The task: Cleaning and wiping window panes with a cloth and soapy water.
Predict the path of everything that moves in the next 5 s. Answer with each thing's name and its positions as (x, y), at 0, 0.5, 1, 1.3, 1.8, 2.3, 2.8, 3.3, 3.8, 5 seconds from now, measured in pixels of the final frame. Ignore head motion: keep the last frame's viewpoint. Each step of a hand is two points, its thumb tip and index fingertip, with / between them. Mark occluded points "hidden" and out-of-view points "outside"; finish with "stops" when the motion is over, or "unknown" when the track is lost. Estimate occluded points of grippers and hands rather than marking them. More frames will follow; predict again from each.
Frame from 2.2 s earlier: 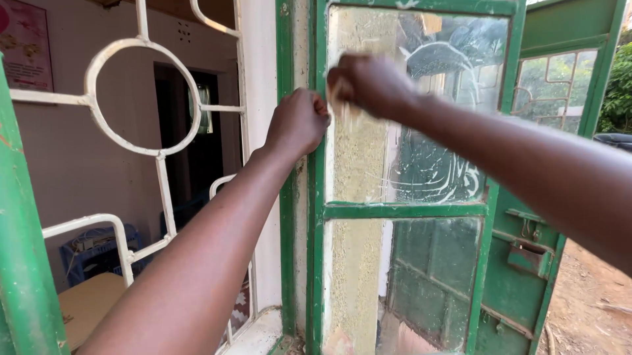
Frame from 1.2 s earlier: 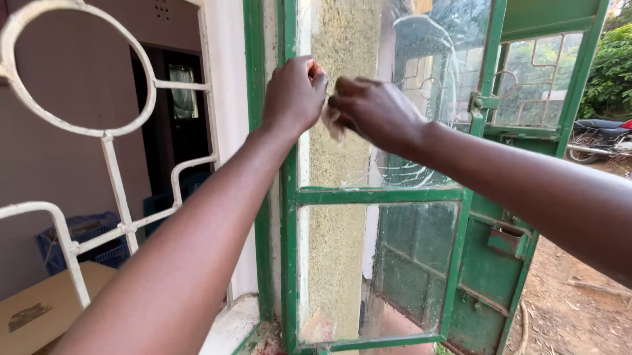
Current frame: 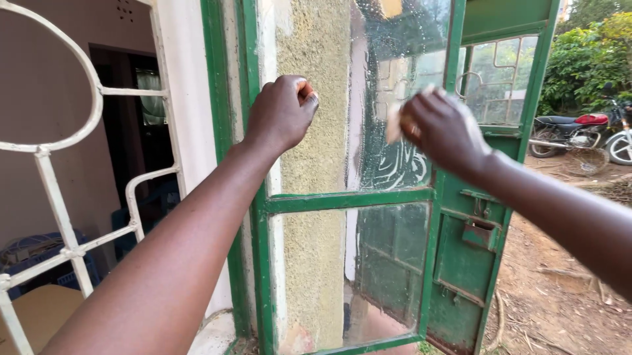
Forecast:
small off-white cloth: (396, 122) (404, 65) (365, 164) (376, 89) (397, 144) (361, 144) (256, 133) (285, 223) outside outside
left hand: (317, 98)/(309, 105) (317, 110)/(310, 118) (313, 114)/(307, 122) (313, 115)/(306, 124) (313, 144)/(305, 153) (272, 105)/(281, 132) (257, 109)/(260, 135) (284, 204)/(284, 212) outside outside
right hand: (403, 131)/(409, 118) (412, 62)/(417, 62) (373, 165)/(375, 152) (385, 90)/(381, 91) (402, 155)/(414, 146) (357, 127)/(371, 133) (261, 133)/(266, 123) (293, 233)/(292, 220) outside outside

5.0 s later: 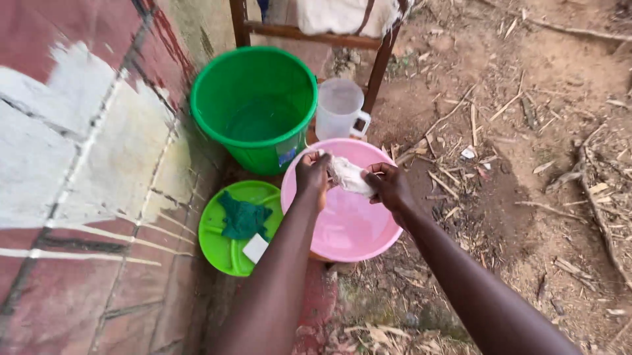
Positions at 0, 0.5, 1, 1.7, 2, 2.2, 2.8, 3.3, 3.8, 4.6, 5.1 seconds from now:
small off-white cloth: (350, 176) (344, 198) (345, 219) (346, 219) (347, 219) (359, 214) (352, 211) (364, 206) (365, 207) (332, 164) outside
left hand: (328, 150)/(326, 152) (337, 207)/(341, 209) (336, 195)/(342, 204) (334, 216)/(340, 223) (337, 202)/(351, 203) (350, 208)/(358, 197) (356, 224)/(347, 192) (308, 198)/(329, 198) (335, 205)/(347, 206) (330, 163)/(320, 154) outside
right hand: (363, 172)/(365, 174) (348, 211)/(347, 203) (347, 204)/(352, 208) (343, 235)/(346, 235) (357, 206)/(352, 216) (363, 197)/(355, 197) (355, 205)/(349, 197) (359, 199)/(352, 206) (362, 202)/(356, 215) (340, 159)/(335, 156) outside

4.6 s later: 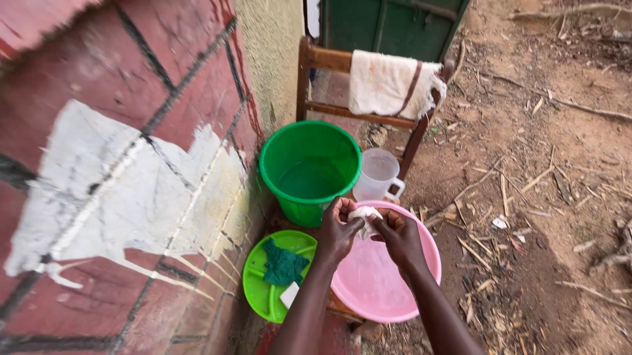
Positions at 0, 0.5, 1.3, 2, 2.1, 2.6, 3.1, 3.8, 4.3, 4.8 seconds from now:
small off-white cloth: (365, 220) (350, 27) outside hidden hidden hidden hidden hidden hidden outside
left hand: (363, 219)/(356, 210) (349, 14)/(340, 7) outside unknown
right hand: (373, 217)/(369, 213) (362, 18)/(349, 21) unknown

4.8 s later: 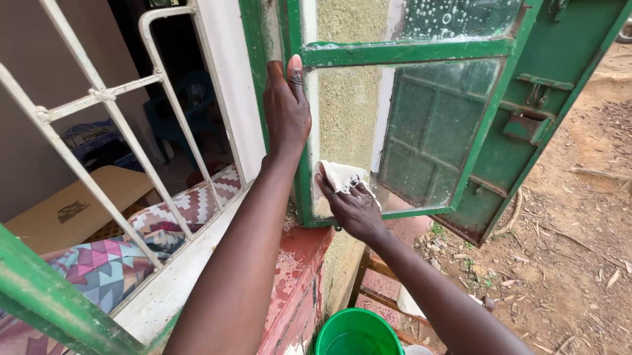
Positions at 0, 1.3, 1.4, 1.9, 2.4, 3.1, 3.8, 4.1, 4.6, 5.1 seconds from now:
small off-white cloth: (345, 180) (368, 208) (354, 203) (325, 208) (324, 133) (364, 84) (459, 124) (414, 178) (396, 148) (458, 139)
left hand: (298, 61)/(290, 75) (290, 61)/(287, 71) (290, 61)/(286, 70) (293, 63)/(294, 71) (293, 62)/(297, 74) (292, 61)/(296, 75) (293, 68)/(294, 81) (295, 69)/(297, 83) stops
right hand: (330, 202)/(318, 176) (345, 192)/(361, 198) (329, 190)/(344, 200) (304, 210)/(312, 217) (317, 139)/(315, 150) (345, 114)/(345, 84) (435, 141)/(447, 127) (384, 185)/(397, 175) (375, 165)/(384, 155) (432, 151)/(448, 140)

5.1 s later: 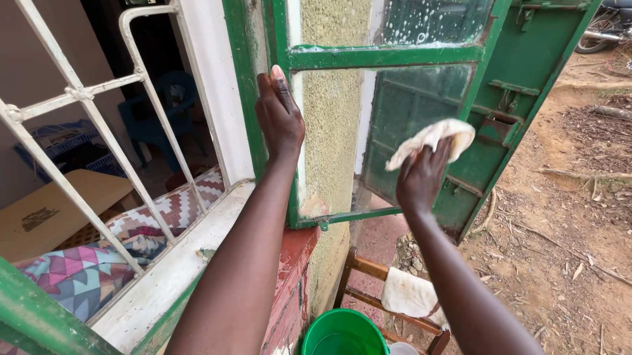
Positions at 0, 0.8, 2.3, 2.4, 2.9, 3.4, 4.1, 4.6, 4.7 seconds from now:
small off-white cloth: (436, 139) (346, 87) (428, 164) (413, 182) (329, 142) (423, 177) (311, 211) (359, 196) (373, 202)
left hand: (278, 72)/(281, 86) (276, 72)/(281, 89) (275, 70)/(278, 85) (275, 71)/(279, 87) (278, 73)/(281, 88) (284, 76)/(284, 90) (289, 81)/(287, 89) (310, 138)/(276, 119) (326, 168)/(293, 147)
right hand: (411, 151)/(427, 140) (323, 111)/(336, 86) (395, 177)/(422, 159) (386, 187)/(412, 176) (315, 167)/(317, 163) (390, 182)/(421, 170) (317, 215)/(319, 219) (361, 210)/(353, 204) (375, 210)/(363, 196)

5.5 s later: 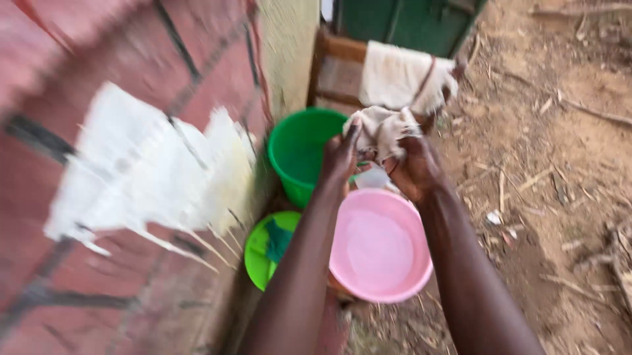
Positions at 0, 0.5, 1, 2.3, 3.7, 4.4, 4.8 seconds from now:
small off-white cloth: (381, 131) (363, 242) (359, 243) (385, 241) (383, 229) (316, 111) outside
left hand: (354, 127)/(358, 138) (353, 235)/(351, 233) (350, 246)/(352, 253) (384, 243)/(386, 233) (383, 233)/(381, 219) (318, 111)/(312, 113) outside
right hand: (403, 124)/(384, 116) (384, 245)/(385, 231) (356, 255)/(357, 254) (392, 227)/(380, 228) (394, 220)/(385, 229) (324, 113)/(315, 104) (313, 1)/outside

